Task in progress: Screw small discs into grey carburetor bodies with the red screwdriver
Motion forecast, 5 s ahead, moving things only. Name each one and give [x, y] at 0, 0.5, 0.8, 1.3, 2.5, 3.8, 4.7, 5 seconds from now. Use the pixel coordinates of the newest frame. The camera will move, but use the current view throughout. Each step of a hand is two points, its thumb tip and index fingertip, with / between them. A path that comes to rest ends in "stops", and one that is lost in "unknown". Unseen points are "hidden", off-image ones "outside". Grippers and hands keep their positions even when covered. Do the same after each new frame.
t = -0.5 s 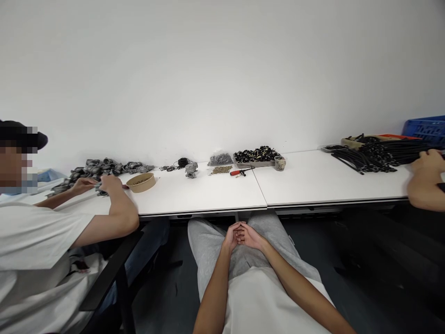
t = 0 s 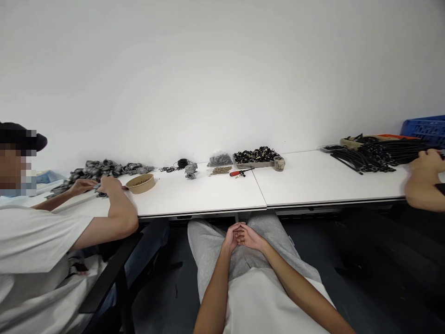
grey carburetor body: [191, 171] [191, 171] [191, 171] [191, 171] [191, 177] [243, 175] [242, 180] [242, 180]
left hand: [238, 220]/[244, 223] [239, 220]/[244, 223] [240, 221]/[243, 221] [243, 221]/[245, 221] [195, 168]/[194, 170] [242, 168]/[241, 167] [226, 161]/[227, 162] [225, 170]/[228, 170]
right hand: [239, 222]/[236, 232] [239, 222]/[237, 232] [239, 222]/[236, 232] [236, 223]/[234, 233] [246, 167]/[246, 176] [243, 168]/[242, 171] [250, 166]/[251, 169] [242, 174]/[241, 173]

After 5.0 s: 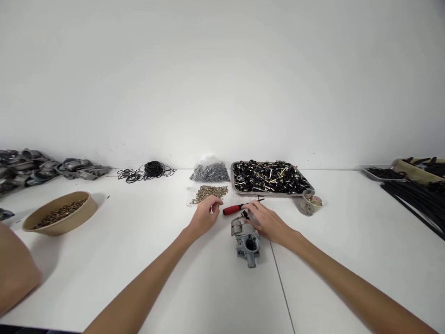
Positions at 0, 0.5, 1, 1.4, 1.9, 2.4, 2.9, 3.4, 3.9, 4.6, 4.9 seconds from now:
grey carburetor body: [246, 240] [246, 240] [246, 240] [247, 243] [248, 230] [249, 226] [251, 228] [250, 229] [251, 228] [250, 245] [250, 245]
black lever with brass shaft: [245, 214] [233, 203] [233, 212] [222, 199] [226, 202] [230, 206] [239, 219] [238, 221] [239, 221] [239, 248] [239, 248]
left hand: [218, 205]/[223, 205] [226, 209]/[231, 196] [232, 218]/[241, 208] [225, 200]/[219, 197] [229, 204]/[222, 204] [232, 206]/[225, 208] [240, 217]/[238, 221] [238, 220]/[237, 220] [239, 219]/[238, 222] [226, 208]/[230, 206] [232, 219]/[239, 206]
right hand: [246, 219]/[243, 211] [233, 208]/[232, 204] [236, 215]/[234, 198] [242, 224]/[234, 222] [249, 211]/[248, 207] [251, 209]/[250, 205] [251, 209]/[250, 206] [249, 210]/[249, 208] [250, 210]/[249, 208] [243, 228]/[234, 221] [304, 184]/[301, 185]

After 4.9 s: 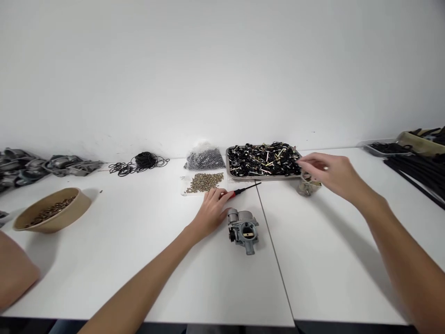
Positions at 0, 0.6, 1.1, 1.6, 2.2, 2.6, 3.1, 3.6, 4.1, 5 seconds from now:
red-handled screwdriver: [236, 192] [201, 178] [192, 177] [190, 174] [187, 174] [189, 175] [190, 175] [202, 179] [212, 186] [225, 174]
small brass disc: hidden hidden [296, 175] [263, 196] [255, 216] [249, 224] [248, 231] stops
left hand: [227, 206]/[234, 193] [196, 175]/[196, 178] [187, 173]/[186, 172] [185, 172]/[183, 171] [182, 171]/[181, 170] [183, 171]/[182, 170] [184, 171]/[184, 170] [193, 174]/[196, 172] [203, 179]/[206, 176] [227, 167]/[225, 163]
right hand: [301, 165]/[298, 166] [315, 179]/[310, 177] [300, 175]/[297, 174] [265, 197]/[264, 193] [256, 215]/[251, 207] [251, 220]/[245, 220] [246, 229]/[242, 224] [248, 205]/[247, 199] [247, 207]/[246, 206] [249, 206]/[249, 207]

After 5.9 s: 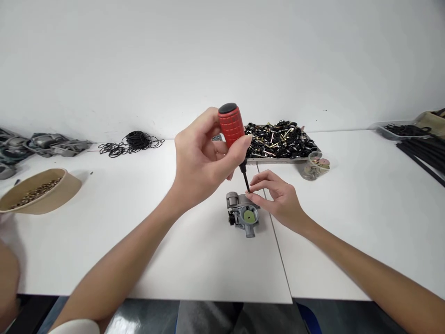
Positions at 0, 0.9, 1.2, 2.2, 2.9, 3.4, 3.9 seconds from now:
grey carburetor body: [244, 214] [248, 216] [249, 216] [250, 215] [253, 214] stops
red-handled screwdriver: [238, 146] [241, 154] [250, 162] [261, 171] [278, 172] [272, 173] [274, 175]
left hand: [256, 136]/[240, 138] [255, 141]/[254, 148] [269, 153]/[270, 156] [276, 171]/[280, 168] [288, 165]/[353, 118] [291, 162]/[319, 139] [287, 159]/[305, 115]
right hand: [249, 195]/[249, 195] [247, 225]/[229, 209] [247, 225]/[232, 211] [247, 225]/[233, 211] [247, 226]/[232, 212] [258, 238]/[233, 196] [307, 134]/[274, 135]

